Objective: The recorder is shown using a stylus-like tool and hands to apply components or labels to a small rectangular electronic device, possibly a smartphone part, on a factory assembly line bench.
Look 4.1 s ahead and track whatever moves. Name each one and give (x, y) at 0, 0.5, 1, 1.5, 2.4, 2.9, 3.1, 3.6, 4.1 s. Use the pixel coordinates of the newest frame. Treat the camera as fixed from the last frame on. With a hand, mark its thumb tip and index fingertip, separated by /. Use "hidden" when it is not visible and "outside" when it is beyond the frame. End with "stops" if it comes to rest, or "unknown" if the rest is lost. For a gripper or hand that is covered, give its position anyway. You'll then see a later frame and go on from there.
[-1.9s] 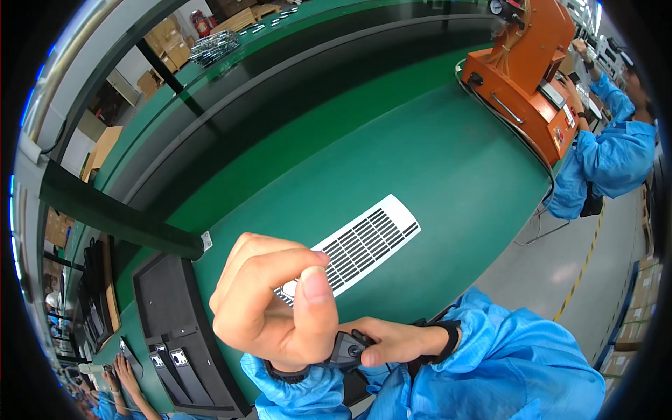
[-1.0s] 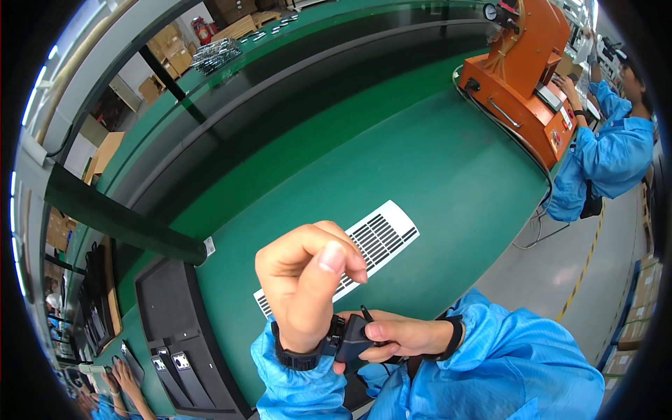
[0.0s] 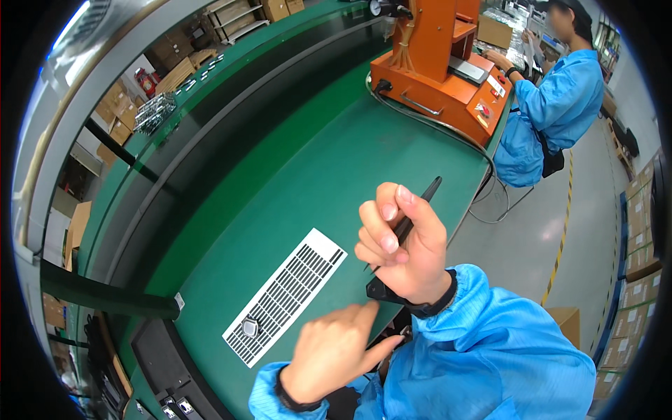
black tweezers: (407, 223) (371, 227) (265, 266) (273, 324) hidden hidden hidden (273, 275) (289, 260)
left hand: (395, 340)/(370, 315) (417, 323)/(390, 297) (378, 298)/(382, 273) (352, 302)/(352, 294) (323, 277)/(327, 278) (314, 293)/(318, 295) (320, 314)/(322, 314) (350, 329)/(347, 319) (349, 324)/(348, 312)
right hand: (401, 186)/(388, 219) (344, 204)/(341, 231) (255, 269)/(262, 269) (278, 326)/(274, 315) (294, 336)/(288, 330) (285, 334)/(279, 331) (276, 331)/(275, 328) (253, 292)/(262, 301) (262, 259)/(268, 274)

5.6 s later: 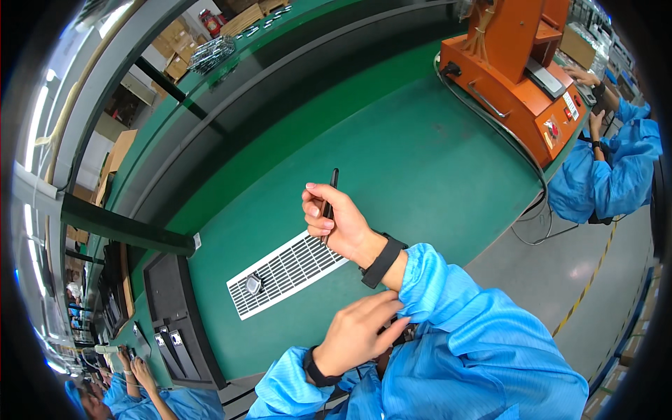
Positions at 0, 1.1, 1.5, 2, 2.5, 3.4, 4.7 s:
black tweezers: (329, 206) (296, 249) (300, 266) (305, 291) (313, 294) hidden hidden
left hand: (400, 318)/(398, 305) (184, 231)/(203, 250) (348, 289)/(334, 286) (429, 325)/(397, 320) (421, 341)/(406, 338) (356, 277)/(359, 303) (326, 256)/(313, 263)
right hand: (309, 184)/(309, 199) (274, 260)/(277, 267) (309, 309)/(290, 317) (304, 336)/(301, 338) (315, 335)/(307, 334) unknown

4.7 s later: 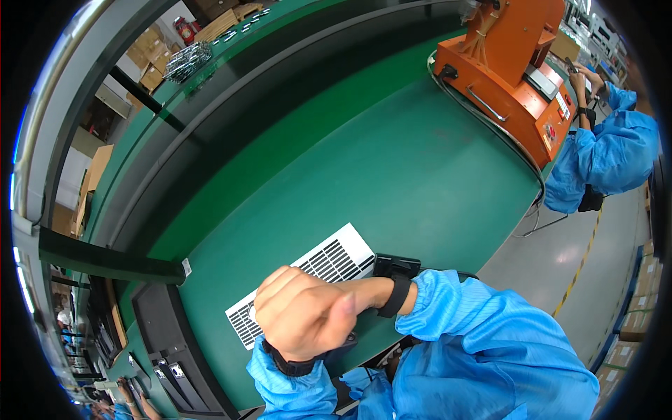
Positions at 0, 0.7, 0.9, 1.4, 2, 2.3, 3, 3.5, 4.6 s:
black tweezers: hidden (295, 307) (299, 303) (329, 327) (323, 390) (334, 376) (319, 407) (401, 383) (488, 231)
left hand: (352, 290)/(335, 297) (237, 254)/(255, 271) (235, 250)/(254, 268) (348, 252)/(369, 252) (380, 336)/(414, 303) (383, 333)/(417, 300) (417, 331)/(431, 297) (395, 336)/(422, 309) (412, 328)/(418, 286)
right hand: (295, 324)/(283, 326) (292, 347)/(277, 324) (286, 334)/(286, 320) (305, 348)/(298, 341) (321, 419)/(318, 407) (326, 418)/(328, 413) outside/(314, 411) outside (527, 213)/(482, 272)

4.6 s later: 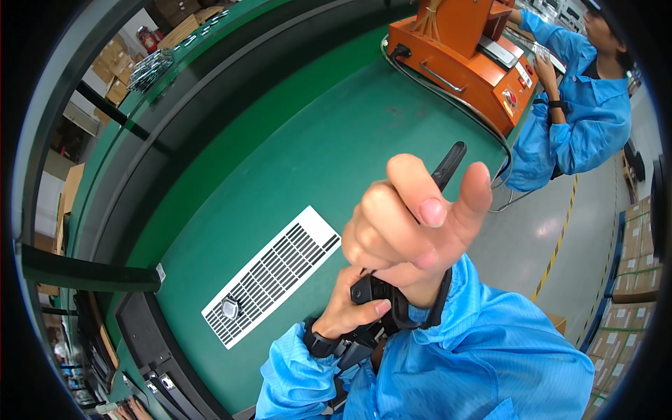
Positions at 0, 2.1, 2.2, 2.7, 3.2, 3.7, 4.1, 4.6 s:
black tweezers: (439, 178) (360, 212) (353, 215) (324, 279) (308, 331) (336, 392) (312, 328) (304, 371)
left hand: (386, 305)/(388, 261) (344, 278)/(361, 256) (340, 277)/(359, 255) (301, 285)/(340, 254) (361, 300)/(402, 267) (371, 306)/(403, 268) (363, 313)/(397, 283) (375, 278)/(391, 239)
right hand: (483, 159)/(438, 220) (381, 178)/(376, 264) (376, 177)/(372, 263) (346, 238)/(283, 328) (276, 379)/(278, 369) outside/(300, 405) (322, 356)/(317, 396) (270, 368)/(285, 352)

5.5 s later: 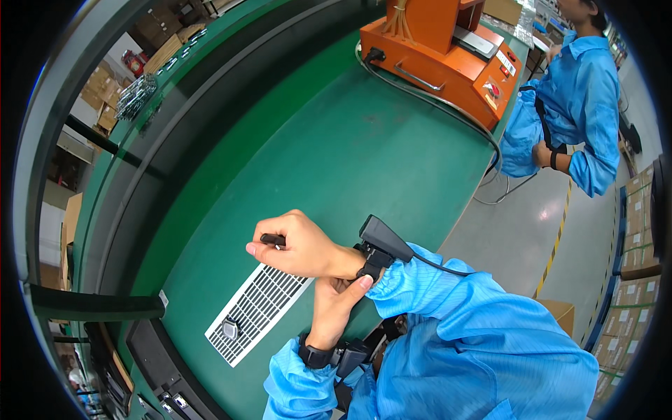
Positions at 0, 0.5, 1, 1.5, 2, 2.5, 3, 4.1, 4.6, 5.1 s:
black tweezers: (273, 240) (276, 226) (296, 230) (291, 260) (282, 301) (274, 267) (287, 229) (290, 197) (293, 208) (280, 228)
left hand: (367, 280)/(361, 259) (355, 280)/(352, 255) (360, 287)/(353, 252) (317, 285)/(362, 259) (324, 264)/(357, 263) (346, 256)/(369, 243) (392, 290)/(390, 290) (370, 304)/(374, 293) (373, 297)/(376, 290) (350, 297)/(356, 292)
right hand: (250, 252)/(266, 254) (245, 230)/(254, 254) (274, 199)/(271, 230) (279, 200)/(277, 243) (241, 295)/(258, 297) (259, 253)/(275, 245) (279, 226)/(291, 221) (271, 214)/(281, 209) (281, 211)/(275, 205) (282, 224)/(267, 216)

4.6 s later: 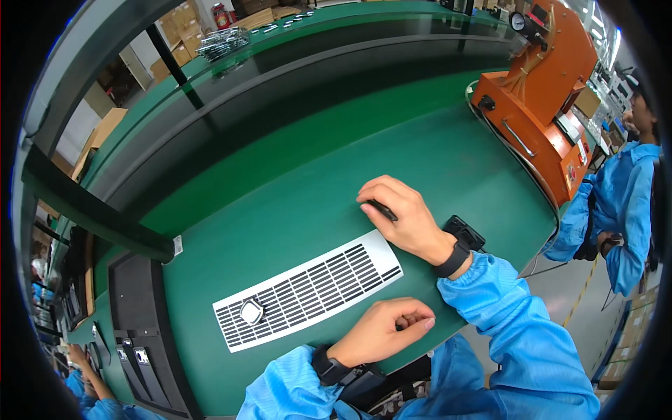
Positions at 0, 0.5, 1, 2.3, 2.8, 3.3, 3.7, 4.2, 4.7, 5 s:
black tweezers: (382, 210) (358, 226) (335, 240) hidden hidden (472, 314) (508, 243) (408, 230) (407, 234) (401, 236)
silver phone back cover: (569, 128) (569, 128) (569, 128) (587, 141) (433, 307) (342, 351) (343, 340) (335, 343) (327, 347) (327, 347)
left hand: (428, 326)/(429, 320) (405, 320)/(408, 316) (389, 321)/(391, 322) (409, 322)/(412, 319) (421, 362)/(393, 269) (347, 376)/(328, 318) (349, 363)/(330, 314) (391, 327)/(383, 287) stops
right hand: (367, 208)/(365, 200) (356, 223)/(346, 208) (337, 228)/(335, 220) (587, 166)/(593, 155) (454, 334)/(457, 295) (450, 327)/(447, 323) (476, 250)/(470, 251) (399, 246)/(384, 239) (395, 251)/(380, 246) (387, 249)/(375, 242)

